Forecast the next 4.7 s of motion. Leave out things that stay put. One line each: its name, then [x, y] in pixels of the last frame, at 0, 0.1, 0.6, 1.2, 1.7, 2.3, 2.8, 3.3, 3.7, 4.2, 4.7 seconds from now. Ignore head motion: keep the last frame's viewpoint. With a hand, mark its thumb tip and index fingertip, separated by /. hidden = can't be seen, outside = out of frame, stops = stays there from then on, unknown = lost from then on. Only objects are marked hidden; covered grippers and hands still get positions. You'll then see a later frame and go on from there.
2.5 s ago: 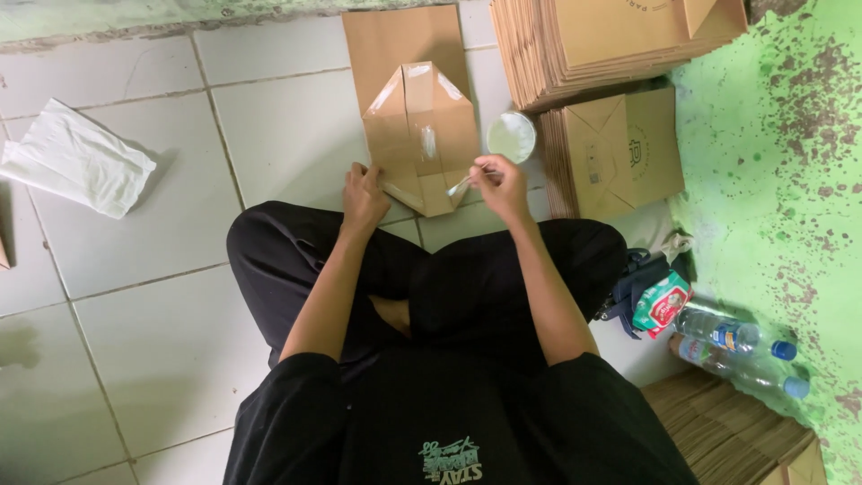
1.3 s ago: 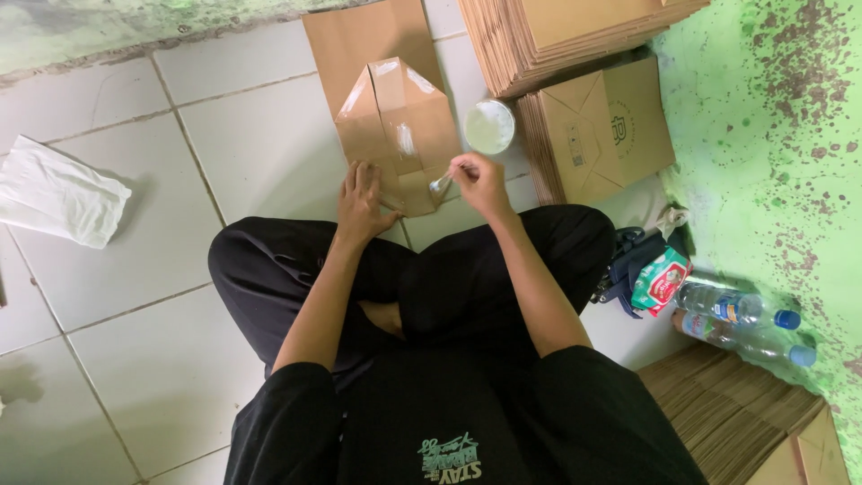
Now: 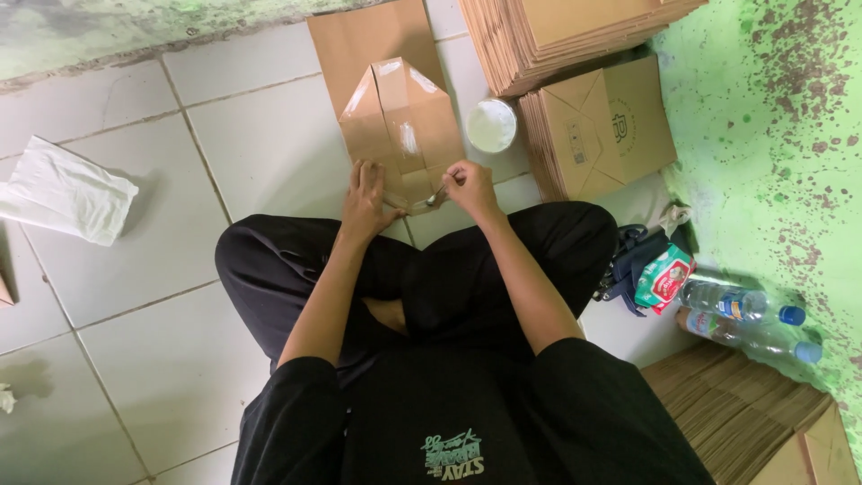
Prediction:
brown Paris Baguette paper bag: [387, 105] [386, 105] [386, 104] [387, 105] [386, 104] [386, 102] [389, 98] [394, 107] [395, 112] [396, 115] [402, 116]
small glue brush: [439, 194] [434, 195] [432, 196] [435, 194] [433, 193] [500, 132] [500, 137] [500, 141] stops
left hand: [402, 215]/[382, 168] [402, 215]/[382, 168] [402, 216]/[382, 168] [404, 215]/[383, 167] [404, 216]/[383, 168] [405, 218]/[384, 168] [362, 162]/[363, 135] [369, 161]/[359, 121] [365, 156]/[373, 141] [364, 153]/[363, 136] [372, 151]/[363, 129]
right hand: [444, 176]/[447, 174] [440, 177]/[443, 174] [435, 180]/[441, 176] [440, 178]/[442, 176] [435, 178]/[439, 175] [501, 130]/[509, 131] [449, 108]/[449, 69] [443, 108]/[435, 83] [405, 159]/[369, 121] [415, 154]/[402, 128] [384, 155]/[363, 129]

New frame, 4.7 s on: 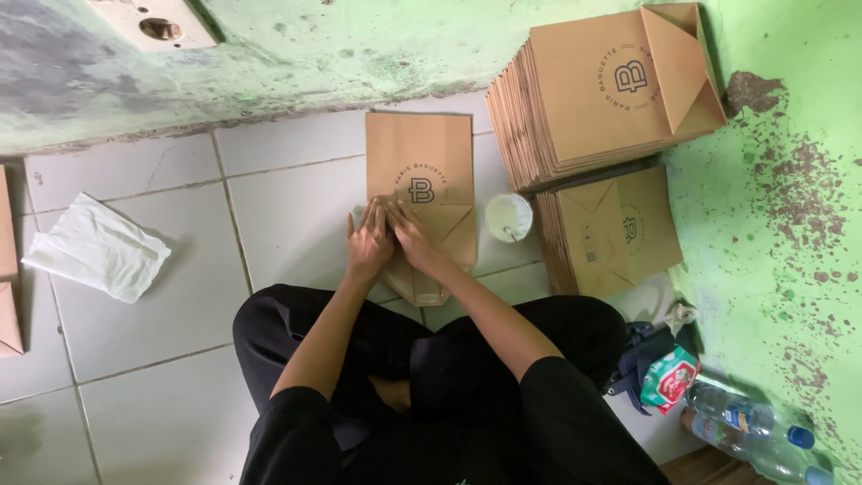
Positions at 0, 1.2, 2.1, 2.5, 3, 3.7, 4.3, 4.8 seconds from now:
left hand: [390, 228]/[384, 207] [372, 220]/[373, 201] [406, 241]/[399, 225] [413, 244]/[407, 238] [396, 265]/[396, 225] [379, 262]/[400, 245] [368, 264]/[402, 245] [357, 264]/[400, 242]
right hand: [402, 235]/[385, 210] [452, 213]/[456, 221] [422, 245]/[415, 247] [442, 242]/[438, 244] [454, 265]/[443, 236] [434, 263]/[427, 233] [424, 265]/[421, 224] [462, 279]/[433, 240]

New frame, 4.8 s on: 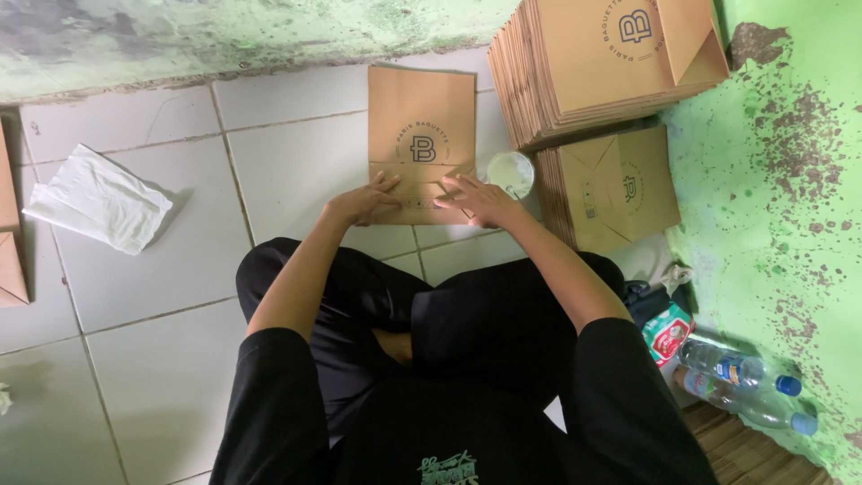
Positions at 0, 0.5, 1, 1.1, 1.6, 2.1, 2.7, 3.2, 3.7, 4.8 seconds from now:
brown Paris Baguette paper bag: [423, 145] [416, 144] [416, 144] [416, 144] [416, 144] [415, 148] [412, 147] [414, 147] [418, 147] [403, 161]
left hand: [359, 225]/[401, 204] [368, 226]/[388, 186] [364, 228]/[394, 197] [363, 229]/[397, 200] [372, 224]/[390, 203] [383, 234]/[403, 196] [421, 222]/[430, 198] [439, 215]/[432, 186] [442, 212]/[427, 187] [381, 217]/[344, 189]
right hand: [463, 238]/[434, 200] [396, 215]/[403, 168] [407, 192]/[409, 164] [406, 186]/[408, 166] [415, 205]/[403, 197] [447, 205]/[431, 190] [441, 200]/[428, 186] [449, 214]/[446, 199] [465, 225]/[461, 205] [424, 227]/[446, 207]

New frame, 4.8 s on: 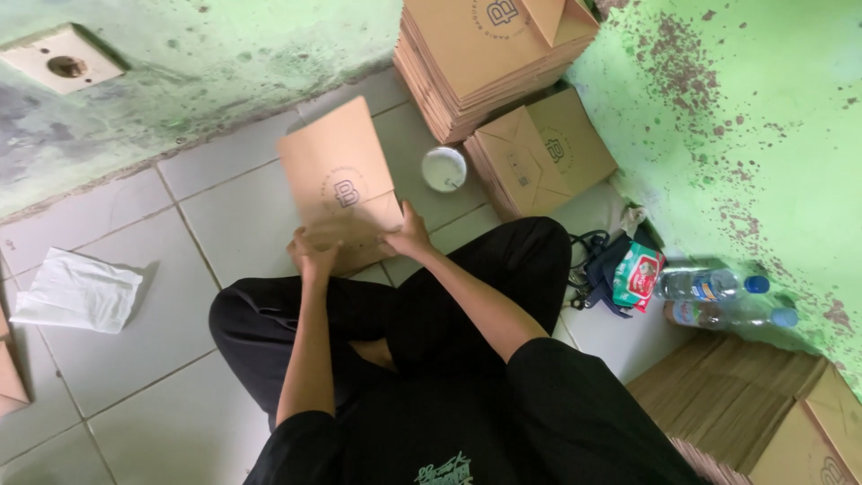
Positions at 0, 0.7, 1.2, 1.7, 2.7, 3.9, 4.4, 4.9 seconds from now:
brown Paris Baguette paper bag: [343, 186] [634, 77] [622, 81] [614, 83] [562, 97] [526, 76] [548, 141] [546, 138]
brown Paris Baguette paper bag: [545, 152] [545, 152] [545, 152] [545, 152] [606, 150] [728, 157] [743, 142] [573, 148]
left hand: [341, 243]/[301, 227] [525, 182]/[516, 180] [520, 176]/[511, 178] [530, 180]/[519, 176] [507, 115]/[502, 105] [485, 104]/[469, 80] [500, 182]/[493, 179] [493, 178]/[486, 166]
right hand: [376, 237]/[391, 214] [611, 133]/[669, 113] [605, 140]/[649, 123] [596, 140]/[641, 122] [614, 162]/[587, 133] [793, 180]/[829, 184] [819, 213]/[861, 217] [623, 180]/[657, 176]

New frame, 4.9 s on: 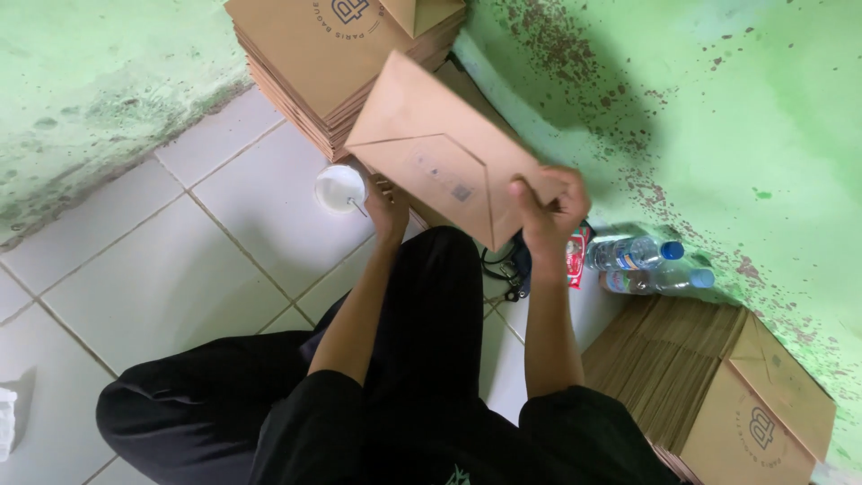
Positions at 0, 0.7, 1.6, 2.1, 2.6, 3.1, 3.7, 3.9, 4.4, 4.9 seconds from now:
brown Paris Baguette paper bag: [455, 151] [260, 215] [234, 205] [232, 206] [248, 215] [252, 225] [254, 222] [260, 220] [269, 217] [269, 216]
small glue brush: [357, 206] hidden [350, 199] [345, 190] [343, 182] [351, 185] [321, 175] [269, 217] [246, 263] [247, 261]
left hand: [394, 187]/[384, 174] [226, 290]/[203, 276] [267, 290]/[253, 243] [272, 281]/[245, 255] [275, 272]/[242, 259] [266, 276]/[236, 281] [256, 282]/[243, 282] [261, 282]/[253, 284] [270, 277]/[262, 282] [271, 275]/[262, 282]
right hand: [505, 185]/[539, 173] [289, 285]/[309, 281] [354, 213]/[357, 186] [337, 185]/[336, 178] [340, 172]/[349, 172] [348, 178]/[348, 175] [336, 168]/[339, 159] [284, 204]/[289, 193] [254, 250]/[257, 241] [256, 246]/[261, 235]

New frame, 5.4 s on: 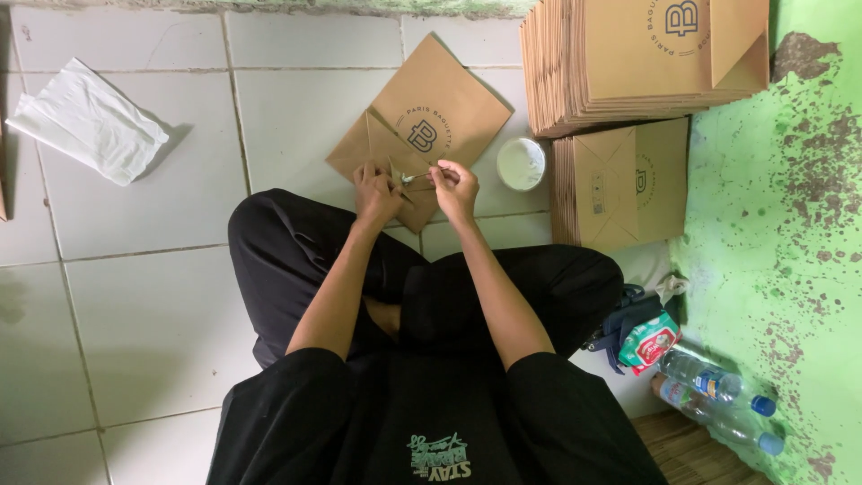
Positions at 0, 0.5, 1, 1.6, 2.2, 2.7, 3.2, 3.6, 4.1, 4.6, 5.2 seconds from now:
small glue brush: [416, 176] [414, 169] [411, 170] [411, 172] [528, 153] [536, 170] stops
left hand: [401, 188]/[390, 189] [402, 188]/[390, 189] [400, 187]/[391, 189] [402, 185]/[392, 187] [402, 186]/[394, 179] [400, 195]/[397, 177] [401, 193]/[386, 164] stops
right hand: [432, 169]/[437, 162] [430, 162]/[435, 154] [426, 162]/[433, 154] [426, 164]/[430, 155] [543, 152]/[553, 147] [486, 160]/[484, 155] [411, 185]/[404, 182] [414, 198]/[409, 186] [418, 217]/[408, 199] [404, 212]/[400, 188] [412, 245]/[400, 210]

